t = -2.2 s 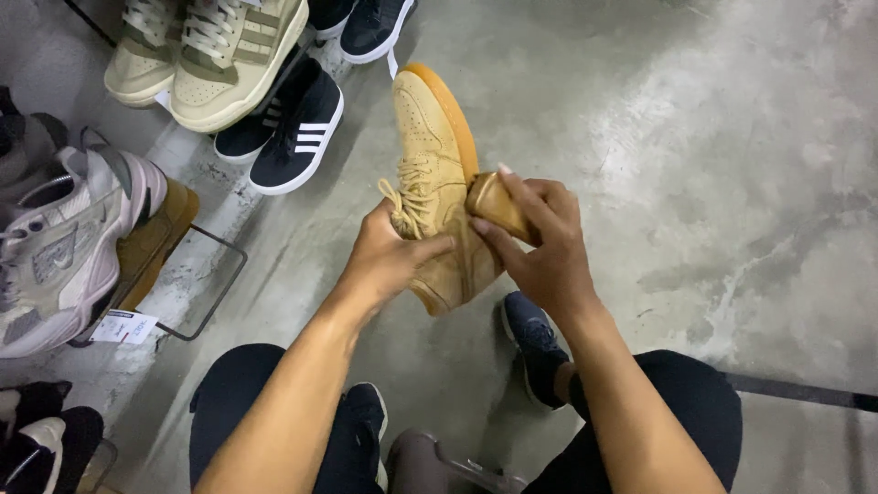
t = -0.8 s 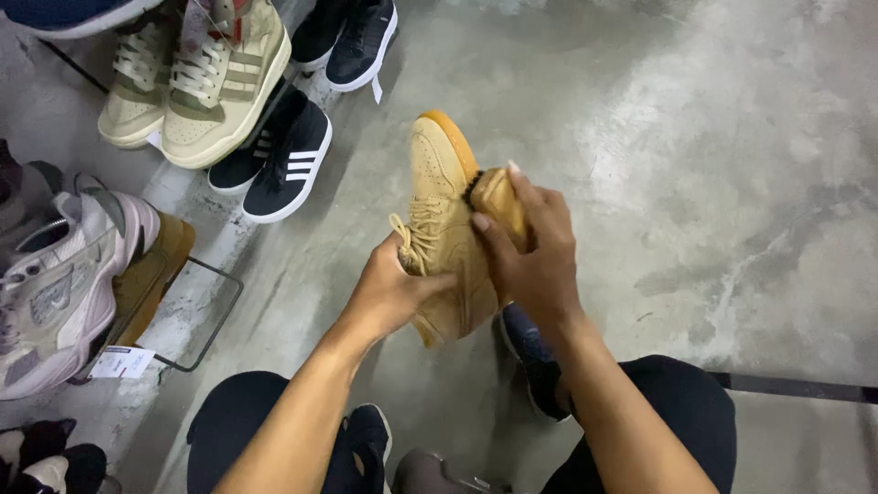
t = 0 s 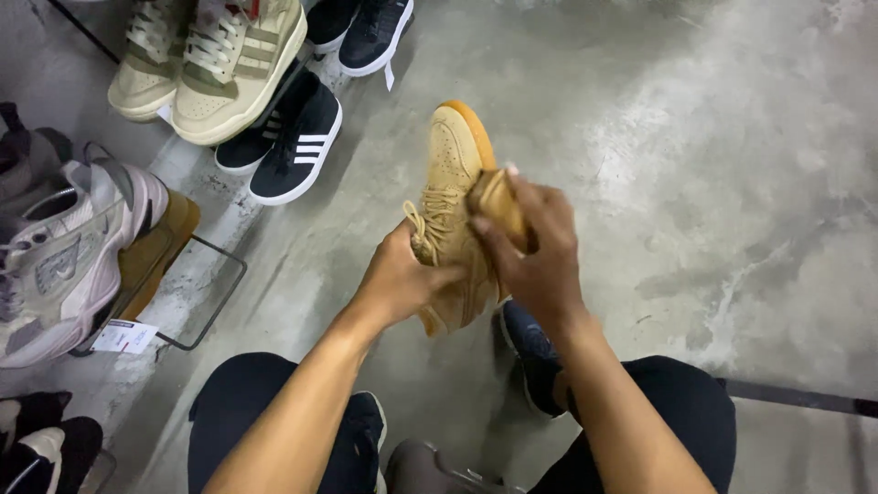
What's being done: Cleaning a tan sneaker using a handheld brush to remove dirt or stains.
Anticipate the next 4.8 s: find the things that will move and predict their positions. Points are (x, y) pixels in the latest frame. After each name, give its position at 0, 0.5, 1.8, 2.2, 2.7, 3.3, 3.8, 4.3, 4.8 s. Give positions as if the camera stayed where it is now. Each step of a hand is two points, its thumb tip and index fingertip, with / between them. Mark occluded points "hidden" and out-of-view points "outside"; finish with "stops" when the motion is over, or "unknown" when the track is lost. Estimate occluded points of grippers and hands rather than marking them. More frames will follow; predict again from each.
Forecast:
tan suede sneaker: (454, 214) (449, 220) (449, 216) (454, 217) (455, 218) (451, 217) (469, 228) (470, 230) (465, 224)
wooden shoe brush: (501, 207) (479, 230) (491, 208) (498, 205) (514, 197) (491, 219) (520, 206) (530, 192) (516, 195)
right hand: (481, 221)/(512, 170) (454, 251)/(477, 195) (473, 225)/(510, 172) (479, 219)/(515, 165) (492, 205)/(532, 158) (466, 230)/(507, 178) (515, 208)/(548, 172) (519, 196)/(559, 155) (498, 205)/(538, 160)

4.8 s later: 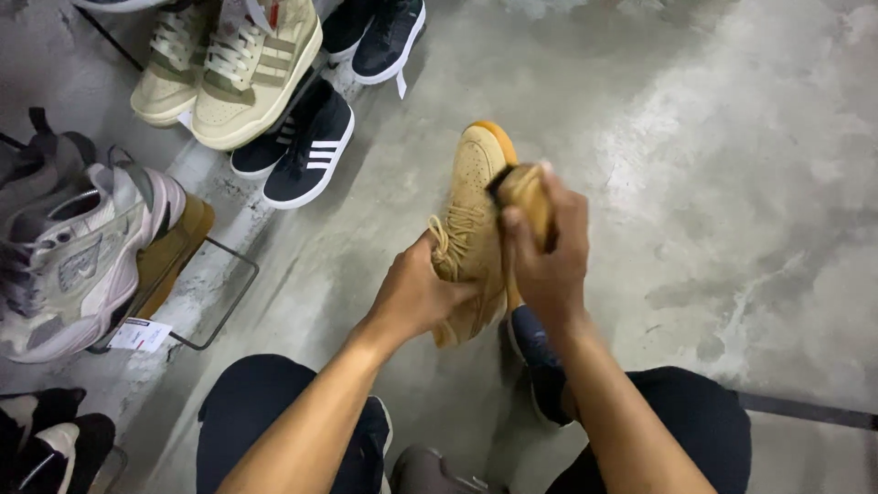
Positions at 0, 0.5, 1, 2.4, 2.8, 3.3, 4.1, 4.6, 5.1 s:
tan suede sneaker: (475, 231) (461, 232) (467, 236) (445, 265) (407, 228) (399, 186) (419, 192) (434, 200) (434, 198)
wooden shoe brush: (525, 203) (494, 228) (504, 229) (498, 233) (449, 198) (442, 177) (468, 176) (480, 187) (477, 198)
left hand: (488, 285)/(462, 249) (478, 288)/(452, 248) (479, 287)/(454, 252) (459, 313)/(434, 268) (418, 263)/(408, 232) (419, 227)/(401, 204) (438, 233)/(407, 221) (450, 234)/(423, 222) (456, 237)/(425, 226)
right hand: (508, 212)/(548, 169) (477, 242)/(511, 191) (483, 242)/(517, 191) (478, 241)/(510, 189) (435, 210)/(450, 167) (431, 189)/(454, 143) (449, 184)/(484, 150) (465, 193)/(503, 162) (458, 211)/(495, 170)

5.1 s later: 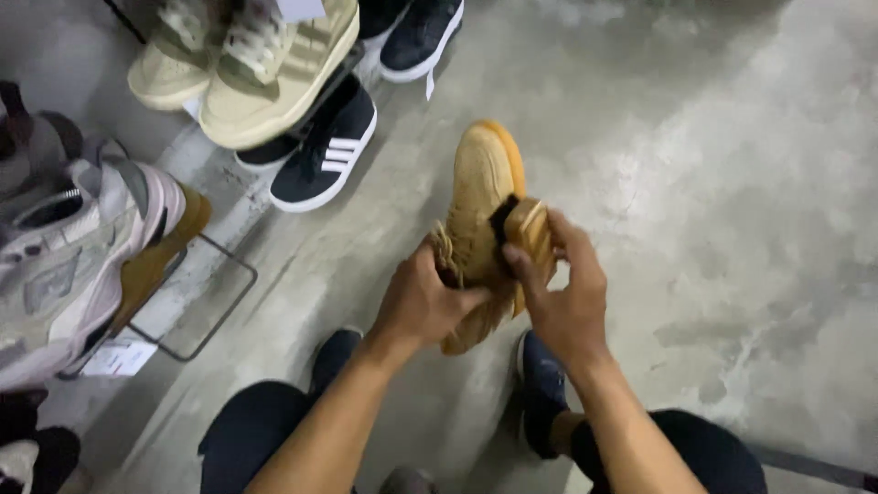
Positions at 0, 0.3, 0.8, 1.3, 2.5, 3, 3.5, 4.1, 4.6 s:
tan suede sneaker: (480, 233) (475, 231) (470, 221) (489, 239) (495, 240) (494, 244) (490, 242) (497, 254) (495, 262)
wooden shoe brush: (527, 236) (531, 238) (537, 232) (557, 237) (567, 230) (549, 241) (538, 239) (556, 235) (531, 244)
left hand: (506, 285)/(463, 261) (489, 284)/(457, 258) (481, 278)/(455, 243) (504, 304)/(470, 261) (513, 308)/(489, 259) (509, 304)/(490, 254) (501, 308)/(485, 257) (511, 317)/(476, 272) (511, 317)/(477, 271)
right hand: (504, 248)/(551, 206) (511, 250)/(549, 207) (516, 247)/(556, 198) (536, 255)/(571, 206) (542, 243)/(590, 197) (526, 255)/(574, 208) (515, 257)/(559, 206) (527, 247)/(574, 202) (503, 258)/(549, 209)

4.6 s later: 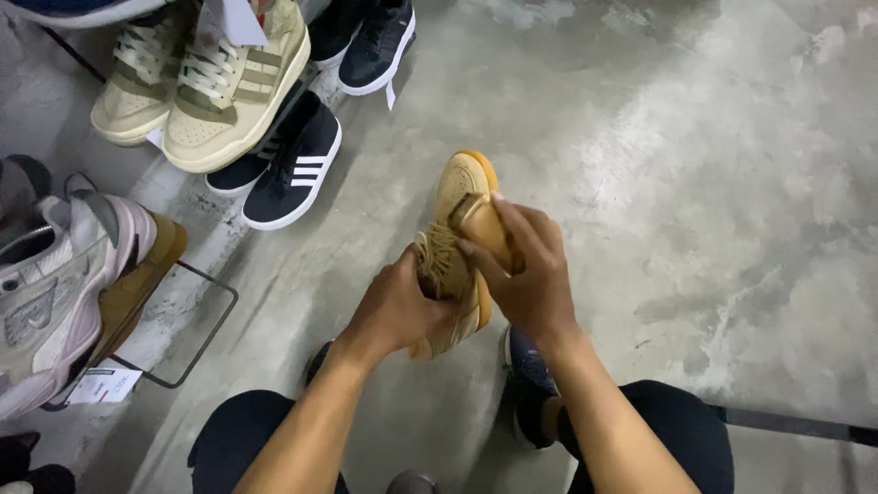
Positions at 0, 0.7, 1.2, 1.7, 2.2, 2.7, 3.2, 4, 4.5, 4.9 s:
tan suede sneaker: (453, 251) (448, 231) (453, 230) (456, 239) (455, 254) (456, 257) (454, 244) stops
wooden shoe brush: (484, 231) (500, 220) (487, 229) (492, 233) (502, 245) (507, 238) (516, 224) (510, 238) (507, 244) (497, 255)
left hand: (470, 300)/(439, 262) (440, 295)/(416, 241) (448, 293)/(420, 251) (465, 296)/(431, 260) (470, 315)/(439, 273) (471, 320)/(452, 274) (467, 301)/(447, 262) (476, 300)/(452, 262) stops
right hand: (460, 247)/(496, 197) (477, 234)/(514, 194) (462, 243)/(496, 196) (468, 251)/(502, 204) (477, 261)/(517, 211) (477, 253)/(524, 204) (496, 240)/(537, 191) (494, 253)/(528, 203) (492, 266)/(523, 206) (475, 279)/(513, 221)

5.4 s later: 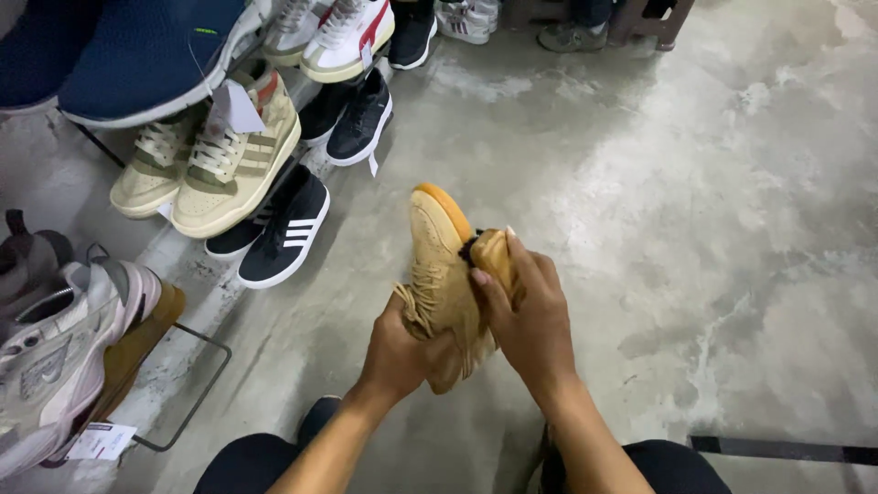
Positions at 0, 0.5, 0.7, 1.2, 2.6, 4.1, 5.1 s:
wooden shoe brush: (495, 262) (462, 275) (485, 260) (474, 270) (501, 270) (478, 284) (495, 272)
right hand: (477, 278)/(510, 235) (443, 294)/(474, 243) (466, 275)/(501, 232) (455, 289)/(485, 239) (486, 282)/(516, 245) (457, 303)/(488, 253) (476, 290)/(506, 243)

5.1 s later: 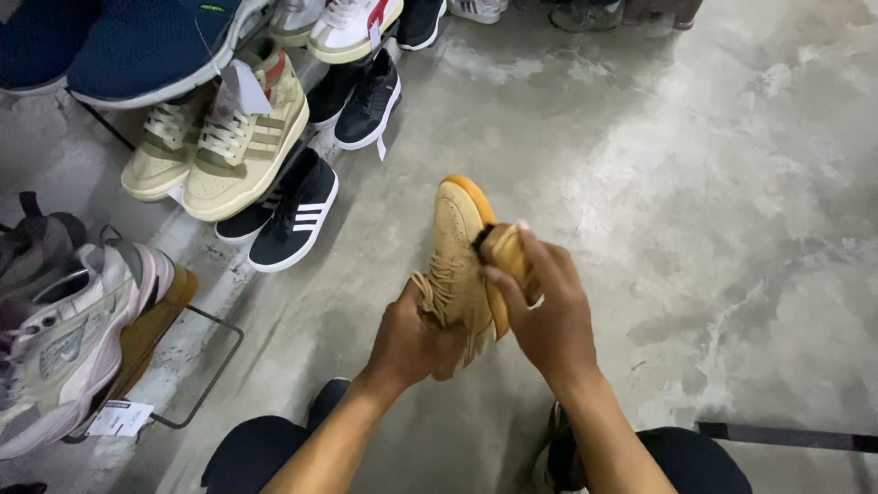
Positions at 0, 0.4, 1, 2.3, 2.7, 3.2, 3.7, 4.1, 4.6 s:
tan suede sneaker: (461, 272) (447, 277) (421, 280) (435, 277) (444, 287) (451, 281) (447, 290) (438, 289) (459, 291)
wooden shoe brush: (508, 257) (498, 262) (456, 261) (451, 281) (455, 286) (469, 278) (501, 262) (480, 271) (509, 261)
left hand: (461, 328)/(442, 296) (453, 334)/(432, 302) (427, 339)/(404, 309) (430, 338)/(410, 292) (431, 347)/(421, 296) (437, 347)/(418, 295) (457, 338)/(426, 299) (449, 331)/(415, 254) (462, 337)/(427, 259)
right hand: (488, 274)/(520, 227) (475, 278)/(508, 232) (435, 282)/(462, 237) (438, 299)/(457, 257) (444, 302)/(457, 261) (460, 298)/(476, 257) (480, 275)/(514, 236) (458, 287)/(490, 246) (492, 271)/(524, 238)

